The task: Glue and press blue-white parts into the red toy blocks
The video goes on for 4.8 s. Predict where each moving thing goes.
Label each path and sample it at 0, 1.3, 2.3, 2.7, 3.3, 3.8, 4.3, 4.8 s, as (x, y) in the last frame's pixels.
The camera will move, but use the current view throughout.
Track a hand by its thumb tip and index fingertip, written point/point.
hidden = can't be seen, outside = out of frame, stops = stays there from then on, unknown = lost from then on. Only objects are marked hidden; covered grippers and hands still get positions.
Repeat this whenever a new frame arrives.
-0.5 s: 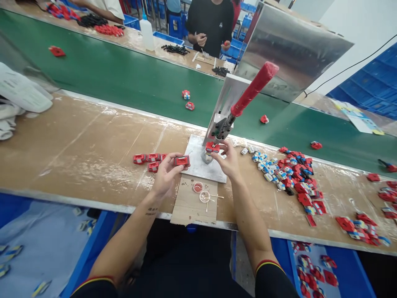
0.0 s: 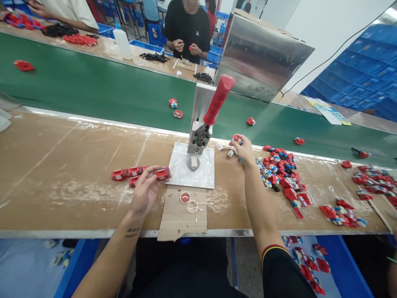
red toy block with blue-white insert: (238, 140) (262, 155) stops
red toy block: (162, 173) (173, 168) (188, 188) (190, 189) (189, 191) (163, 186) (164, 175) (189, 153)
red toy block: (178, 114) (178, 114) (178, 114) (178, 114) (178, 114) (178, 114) (232, 115) (229, 141)
small blue-white part: (230, 153) (229, 152) (206, 194) (210, 196) (194, 193) (157, 190) (164, 179) (190, 158)
left hand: (158, 174)/(159, 170) (169, 170)/(169, 162) (197, 206)/(194, 184) (199, 208)/(197, 185) (194, 197)/(198, 186) (155, 186)/(159, 182) (168, 180)/(159, 165) (191, 163)/(191, 151)
right hand: (230, 140)/(231, 137) (229, 158)/(228, 152) (210, 199)/(207, 193) (210, 200)/(211, 193) (196, 204)/(187, 200) (220, 131)/(220, 125) (227, 115)/(230, 114) (211, 135)/(214, 90)

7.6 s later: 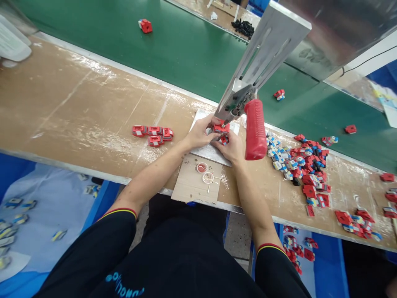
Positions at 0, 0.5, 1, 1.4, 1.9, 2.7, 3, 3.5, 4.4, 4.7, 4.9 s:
red press lever handle: (255, 129) (255, 129) (258, 128) (246, 135) (233, 139) (226, 130) stops
red toy block: (224, 139) (224, 139) (276, 164) (263, 164) (244, 159) (260, 170) (236, 215) (193, 203) (176, 182) (178, 179) (182, 181)
thin glue swab stick: (217, 179) (217, 179) (217, 179) (217, 179) (217, 179) (217, 179) (217, 179) (217, 179) (204, 177) (208, 176) (210, 179)
left hand: (219, 134)/(220, 126) (219, 134)/(220, 126) (220, 134)/(219, 127) (219, 134)/(219, 127) (219, 135)/(218, 128) (206, 137)/(215, 120) (193, 217)/(202, 191) (194, 212)/(193, 190) (184, 187)/(179, 173) (183, 188)/(181, 176) (188, 190)/(183, 178)
right hand: (212, 141)/(217, 132) (213, 139)/(218, 132) (248, 167)/(270, 109) (236, 170)/(240, 141) (224, 160)/(222, 149) (262, 166)/(256, 161) (238, 219)/(241, 204) (205, 208)/(209, 200) (202, 176)/(198, 178) (208, 176)/(207, 180) (207, 177)/(207, 180)

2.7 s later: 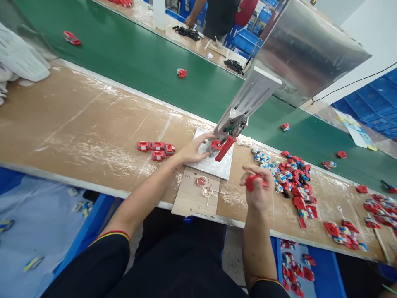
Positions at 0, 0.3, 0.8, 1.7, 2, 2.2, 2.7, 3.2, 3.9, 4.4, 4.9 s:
red toy block: (255, 182) (236, 223) (196, 214) (178, 195) (181, 192) (184, 194) (190, 203) (189, 205) (187, 198) (191, 200) (190, 201)
thin glue swab stick: (215, 191) (215, 191) (215, 191) (203, 190) (206, 189) (208, 192) (201, 202) (201, 201) (209, 191) (202, 199) (198, 202)
left hand: (206, 153)/(214, 138) (198, 227)/(208, 201) (197, 224)/(195, 203) (186, 200)/(181, 186) (185, 201)/(183, 189) (190, 203)/(185, 191) (197, 212)/(195, 199) (196, 212)/(195, 200) (192, 206)/(193, 196) (196, 210)/(193, 198) (195, 210)/(193, 198)
right hand: (256, 179)/(251, 174) (239, 229)/(241, 214) (207, 220)/(211, 211) (203, 189)/(199, 191) (208, 189)/(208, 193) (207, 190)/(207, 193) (206, 203)/(211, 206) (205, 200)/(209, 205) (209, 189)/(209, 193) (208, 199)/(213, 204) (200, 202)/(204, 208)

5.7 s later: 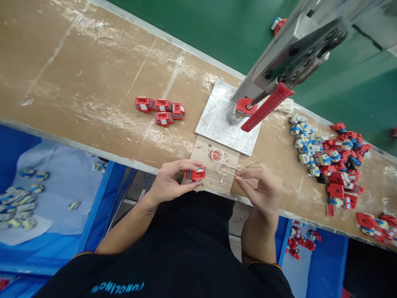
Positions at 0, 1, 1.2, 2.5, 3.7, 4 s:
red toy block: (245, 108) (245, 108) (245, 108) (245, 108) (233, 102) (273, 144)
red toy block: (195, 174) (194, 171) (207, 179) (204, 185) (215, 130) (246, 165)
small blue-white part: hidden (293, 144) (274, 170) (197, 189) (204, 141) (236, 175)
left hand: (201, 183)/(199, 173) (198, 181)/(195, 168) (208, 187)/(211, 169) (204, 201)/(213, 171) (203, 156)/(230, 122) (228, 198)/(261, 165)
right hand: (234, 174)/(239, 180) (289, 150)/(288, 144) (270, 170)/(272, 162) (242, 180)/(253, 163) (329, 103)/(338, 87) (260, 167)/(260, 142)

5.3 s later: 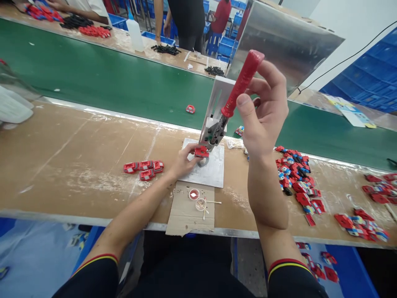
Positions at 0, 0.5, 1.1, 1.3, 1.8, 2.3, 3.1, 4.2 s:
red press lever handle: (243, 83) (221, 158) (216, 167) (213, 167) (210, 163) (214, 167) (213, 167) (209, 158)
red toy block: (190, 108) (190, 108) (190, 108) (190, 108) (190, 108) (190, 108) hidden (233, 118)
left hand: (202, 157)/(198, 147) (206, 159)/(202, 152) (208, 159)/(204, 152) (208, 160)/(205, 152) (207, 161)/(205, 153) (206, 159)/(205, 152) (207, 159)/(205, 151) (201, 160)/(201, 155)
right hand: (238, 98)/(245, 63) (218, 161)/(214, 159) (214, 181)/(227, 175) (210, 181)/(227, 175) (201, 174)/(212, 173) (211, 185)/(225, 181) (211, 183)/(226, 181) (233, 119)/(235, 117)

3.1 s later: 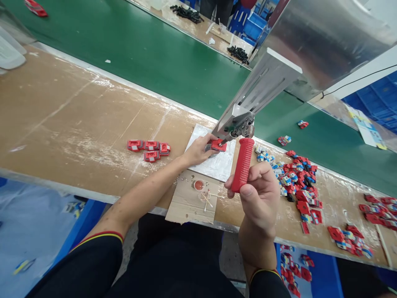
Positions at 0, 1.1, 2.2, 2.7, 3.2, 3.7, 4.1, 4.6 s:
red press lever handle: (242, 165) (227, 151) (227, 151) (227, 151) (227, 151) (228, 150) (224, 154) (227, 151)
red toy block: (218, 145) (210, 147) (211, 140) (214, 141) (214, 141) (223, 144) (225, 144) (217, 146)
red toy block: hidden (250, 112) (264, 221) (231, 247) (163, 210) hidden hidden hidden
left hand: (218, 151)/(217, 143) (211, 151)/(212, 145) (212, 151)/(215, 141) (199, 197)/(198, 171) (165, 197)/(166, 208) (207, 153)/(218, 144) (212, 152)/(225, 141) (208, 147)/(214, 136)
right hand: (241, 184)/(250, 182) (251, 113)/(254, 111) (252, 227)/(262, 211) (222, 250)/(232, 233) (236, 207)/(241, 195) (221, 161)/(230, 164) (220, 163)/(226, 164) (228, 172)/(234, 172)

